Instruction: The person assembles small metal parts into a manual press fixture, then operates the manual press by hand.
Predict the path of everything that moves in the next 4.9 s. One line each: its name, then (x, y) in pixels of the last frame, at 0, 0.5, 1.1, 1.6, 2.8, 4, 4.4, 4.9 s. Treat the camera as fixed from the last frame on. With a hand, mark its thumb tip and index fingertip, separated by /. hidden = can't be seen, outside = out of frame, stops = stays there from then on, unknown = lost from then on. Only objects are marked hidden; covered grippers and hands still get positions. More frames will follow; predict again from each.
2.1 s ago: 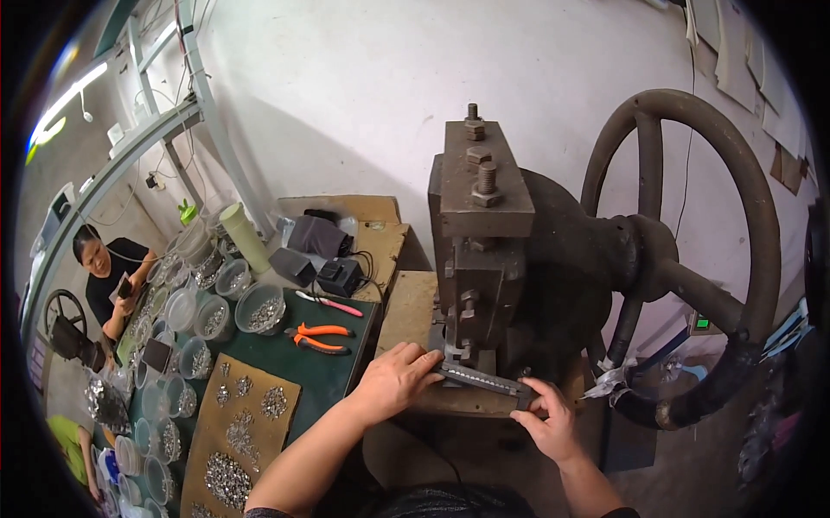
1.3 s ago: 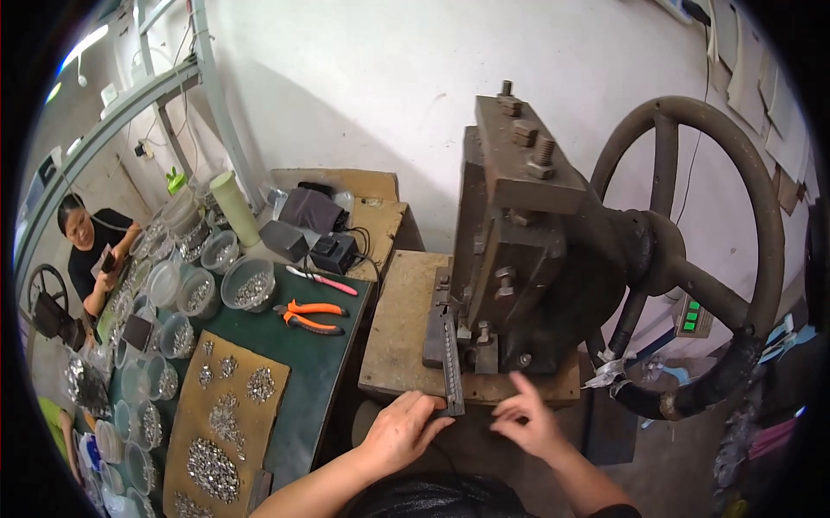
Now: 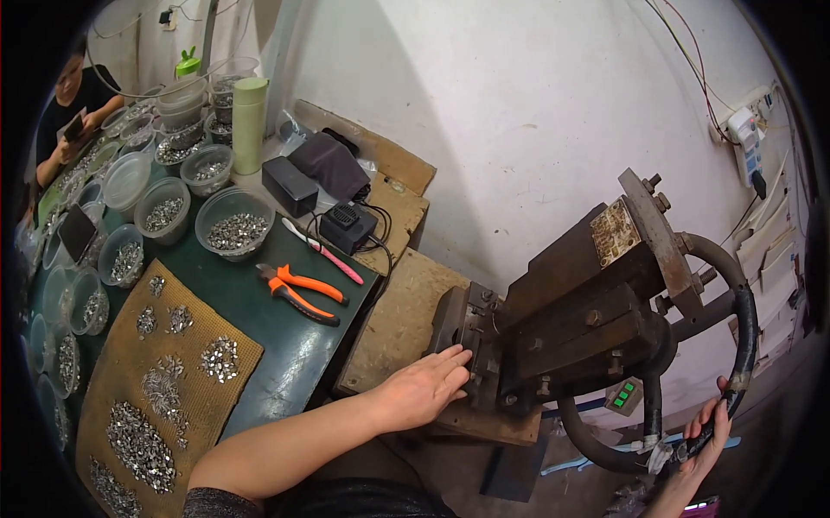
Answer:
long dark metal fixture: (467, 352) (463, 354) (457, 360) (455, 366) (457, 389) hidden outside outside
left hand: (460, 397)/(458, 378) (470, 403)/(469, 350) (465, 412)/(462, 358) (459, 413)/(457, 361) (461, 425)/(442, 414) unknown
right hand: (726, 400)/(724, 380) (667, 443)/(683, 434) (681, 439)/(688, 431) (740, 375)/(731, 368) (697, 461)/(710, 442) (241, 460)/(230, 444) (261, 465)/(249, 450) outside

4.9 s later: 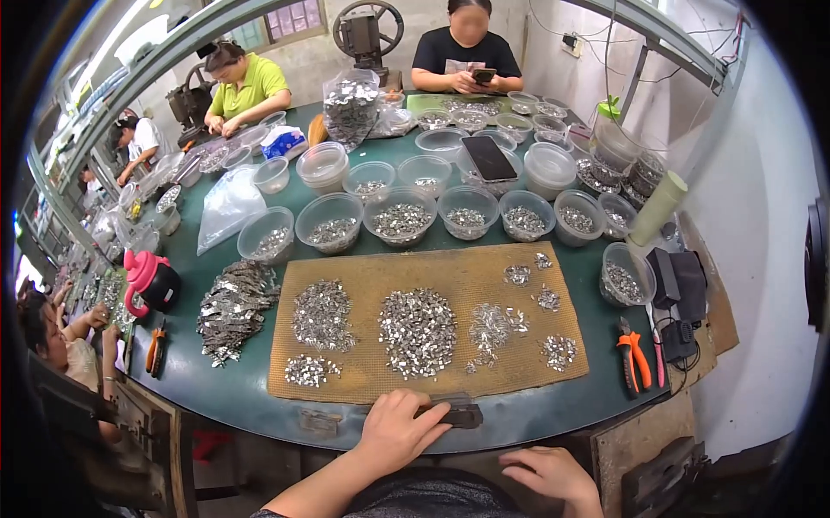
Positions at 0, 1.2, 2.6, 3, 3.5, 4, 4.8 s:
long dark metal fixture: (434, 414) (406, 406) (398, 427) (397, 438) (426, 401) (430, 396) (414, 387)
silver link band strip: hidden (416, 408) (343, 416) (192, 329) hidden hidden hidden
left hand: (445, 428)/(444, 407) (281, 416)/(267, 395) (332, 422)/(330, 405) (203, 332)/(197, 321) (316, 386)/(318, 372) (394, 419)/(398, 406) (394, 414)/(398, 400)
right hand: (507, 469)/(511, 449) (456, 426)/(458, 397) (482, 422)/(479, 418) (484, 432)/(482, 427) (487, 399)/(486, 390) (521, 332)/(522, 325) (475, 381)/(473, 374)

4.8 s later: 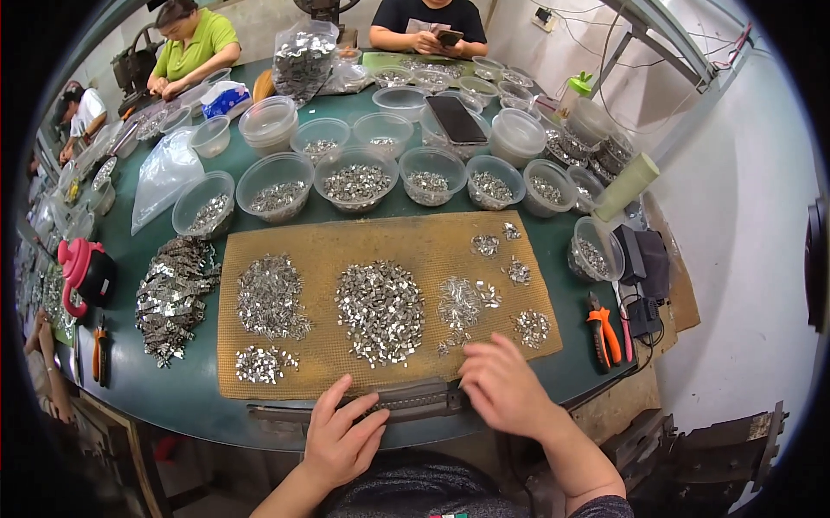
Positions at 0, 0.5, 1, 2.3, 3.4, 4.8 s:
long dark metal fixture: (409, 403) (403, 404) (413, 402) (430, 400) stops
left hand: (379, 428)/(384, 413) (375, 431)/(379, 416) (387, 429)/(393, 416) (522, 365)/(540, 350) (498, 366)/(503, 360) (446, 416)/(449, 400)
right hand: (472, 381)/(471, 375) (444, 407)/(444, 401) (477, 394)/(480, 377) (566, 341)/(572, 342) (557, 361)/(561, 356) (533, 351)/(533, 344)

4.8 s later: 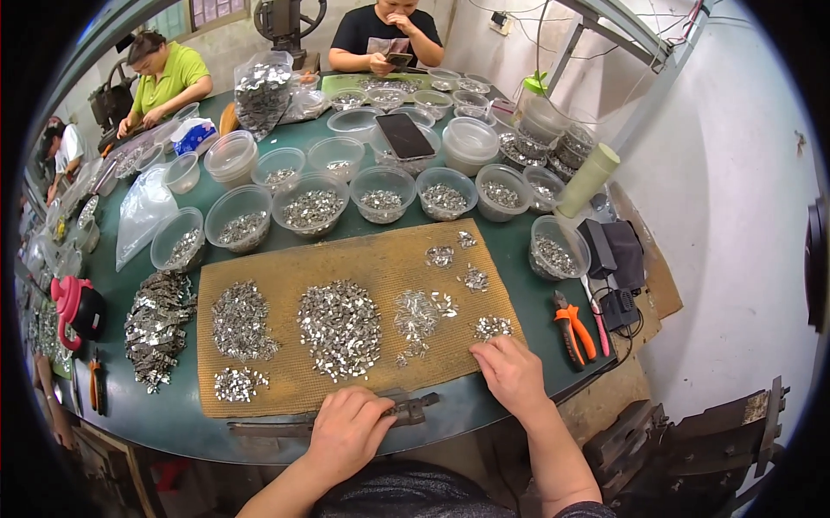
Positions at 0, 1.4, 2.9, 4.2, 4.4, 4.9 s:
long dark metal fixture: (393, 413) (368, 415) (293, 451) (364, 424) (364, 423) (350, 428)
left hand: (390, 421)/(387, 406) (354, 427)/(347, 410) (222, 417)/(218, 413) (348, 430)/(345, 423) (327, 435)/(326, 424) (218, 418)/(213, 412)
right hand: (478, 356)/(476, 349) (382, 417)/(379, 408) (251, 401)/(248, 393) (365, 426)/(365, 418) (358, 425)/(361, 417) (275, 420)/(270, 414)

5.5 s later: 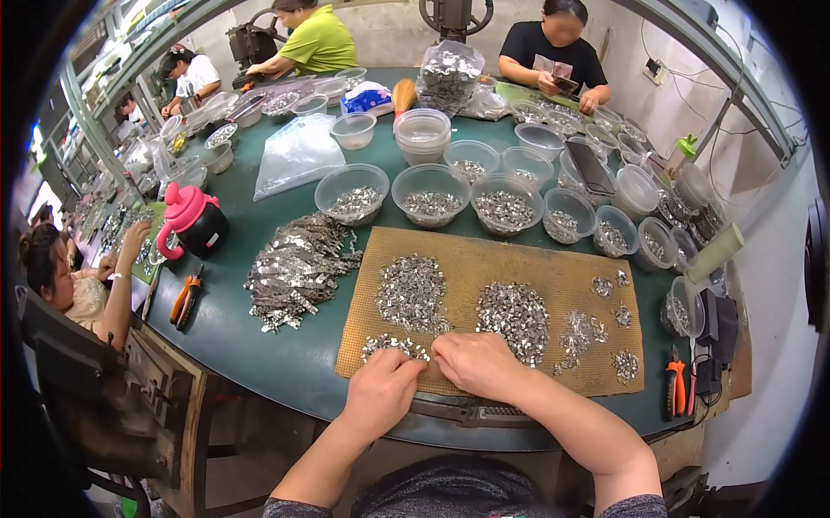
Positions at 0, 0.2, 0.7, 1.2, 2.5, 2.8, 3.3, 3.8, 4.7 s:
left hand: (414, 373)/(420, 365) (418, 370)/(422, 362) (441, 361)/(439, 358) (424, 368)/(423, 367) (418, 369)/(416, 365) (467, 388)/(466, 382) (518, 406)/(523, 398) (440, 394)/(443, 387) (409, 359)/(408, 352)
right hand: (438, 358)/(444, 355) (471, 370)/(475, 363) (533, 409)/(537, 403) (530, 411)/(534, 406) (514, 392)/(516, 386) (526, 408)/(528, 400) (532, 404)/(535, 395) (520, 411)/(529, 403) (432, 356)/(437, 352)

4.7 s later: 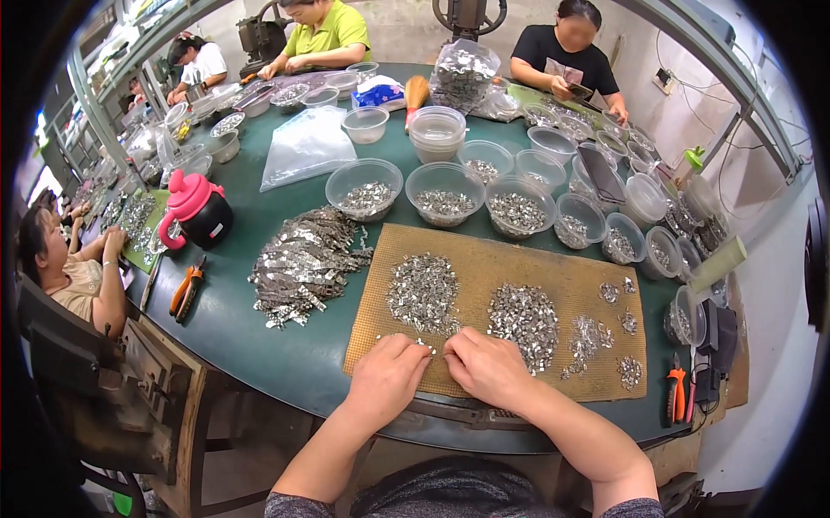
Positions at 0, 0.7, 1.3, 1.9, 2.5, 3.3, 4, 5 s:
long dark metal fixture: (502, 418) (502, 418) (502, 418) (502, 418) (502, 418) (502, 418) (512, 405) (495, 420)
left hand: (425, 359)/(425, 353) (452, 354)/(449, 353) (433, 379)/(425, 378) (409, 371)/(405, 365) (416, 377)/(413, 373) (444, 374)/(442, 370) (514, 410)/(520, 402) (410, 394)/(410, 389)
right hand: (447, 356)/(453, 353) (533, 410)/(534, 403) (498, 394)/(498, 389) (417, 343)/(423, 339) (423, 350)/(428, 347) (525, 408)/(529, 402) (530, 406)/(535, 398) (428, 358)/(430, 352)

